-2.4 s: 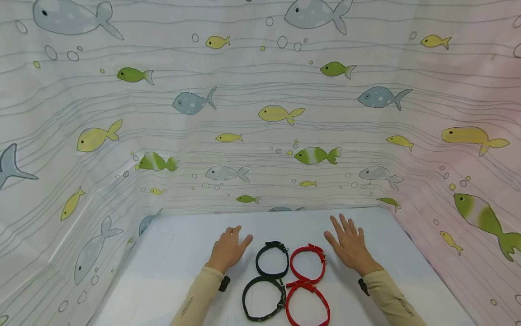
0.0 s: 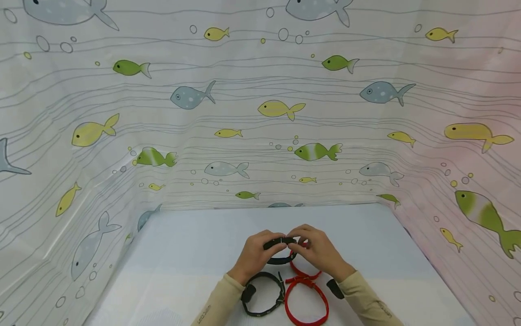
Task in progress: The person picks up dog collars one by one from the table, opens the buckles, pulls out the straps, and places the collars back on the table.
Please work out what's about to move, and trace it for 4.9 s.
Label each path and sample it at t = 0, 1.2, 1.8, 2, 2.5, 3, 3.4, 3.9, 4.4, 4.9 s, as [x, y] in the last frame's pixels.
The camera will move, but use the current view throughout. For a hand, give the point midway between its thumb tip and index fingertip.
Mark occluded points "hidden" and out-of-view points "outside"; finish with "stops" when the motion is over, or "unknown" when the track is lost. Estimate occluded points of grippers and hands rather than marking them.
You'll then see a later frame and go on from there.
black dog collar: [279, 251] [282, 248] [286, 247] [285, 246] [286, 248] [288, 255] [291, 251] [298, 254] [294, 252] [293, 251]
left hand: [281, 244] [282, 242] [288, 246] [287, 246] [288, 247] [290, 252] [287, 248] [291, 250] [282, 240] [278, 238]

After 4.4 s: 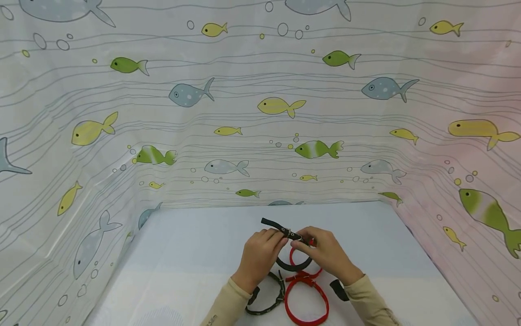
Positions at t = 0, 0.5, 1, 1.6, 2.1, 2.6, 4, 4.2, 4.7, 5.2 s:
black dog collar: [293, 251] [292, 250] [294, 254] [294, 253] [294, 254] [294, 255] [276, 226] [274, 223] [275, 223] [279, 225]
left hand: [281, 239] [278, 238] [278, 239] [278, 240] [278, 240] [279, 239] [247, 206] [244, 204] [233, 206] [223, 217]
right hand: [288, 244] [289, 240] [290, 241] [289, 242] [290, 242] [289, 241] [301, 212] [298, 210] [309, 210] [321, 222]

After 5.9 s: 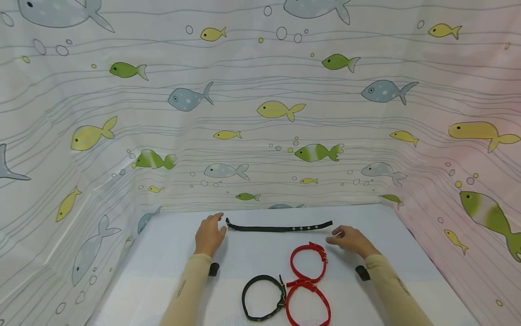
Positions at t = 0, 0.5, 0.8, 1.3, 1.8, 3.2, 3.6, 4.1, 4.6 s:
red dog collar: [309, 263] [309, 263] [308, 262] [309, 263] [306, 259] [286, 254] stops
left hand: [218, 221] [235, 227] [244, 228] [249, 229] [260, 230] [285, 247] [286, 248] [287, 250] [282, 246]
right hand: [326, 239] [317, 252] [315, 252] [313, 251] [307, 243] [289, 247] [288, 250] [289, 252] [290, 247]

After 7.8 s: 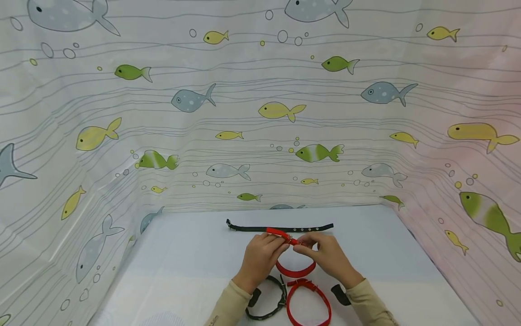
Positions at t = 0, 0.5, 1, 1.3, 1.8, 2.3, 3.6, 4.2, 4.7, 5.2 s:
red dog collar: [295, 255] [295, 254] [296, 254] [295, 253] [295, 257] [295, 259] [282, 251] stops
left hand: [284, 246] [282, 244] [282, 244] [277, 242] [280, 245] [281, 243] [251, 225] [245, 224] [242, 225] [230, 230]
right hand: [290, 248] [292, 247] [291, 245] [294, 246] [289, 245] [290, 246] [305, 232] [307, 233] [311, 232] [326, 234]

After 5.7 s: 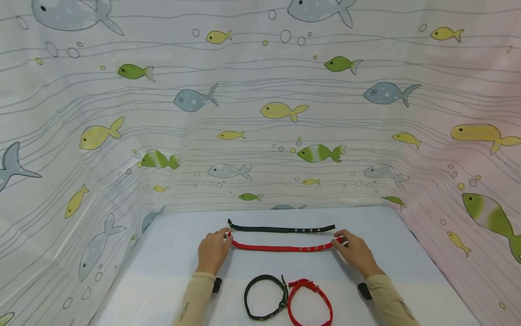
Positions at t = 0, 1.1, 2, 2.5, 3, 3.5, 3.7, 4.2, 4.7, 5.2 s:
red dog collar: [283, 248] [247, 243] stops
dark green dog collar: [266, 297] [267, 297] [263, 273] [276, 261] [288, 259] stops
left hand: [225, 235] [270, 277] [257, 255] [266, 250] [276, 249] [286, 252] stops
right hand: [330, 241] [331, 236] [315, 240] [289, 249] [287, 249] [285, 253] stops

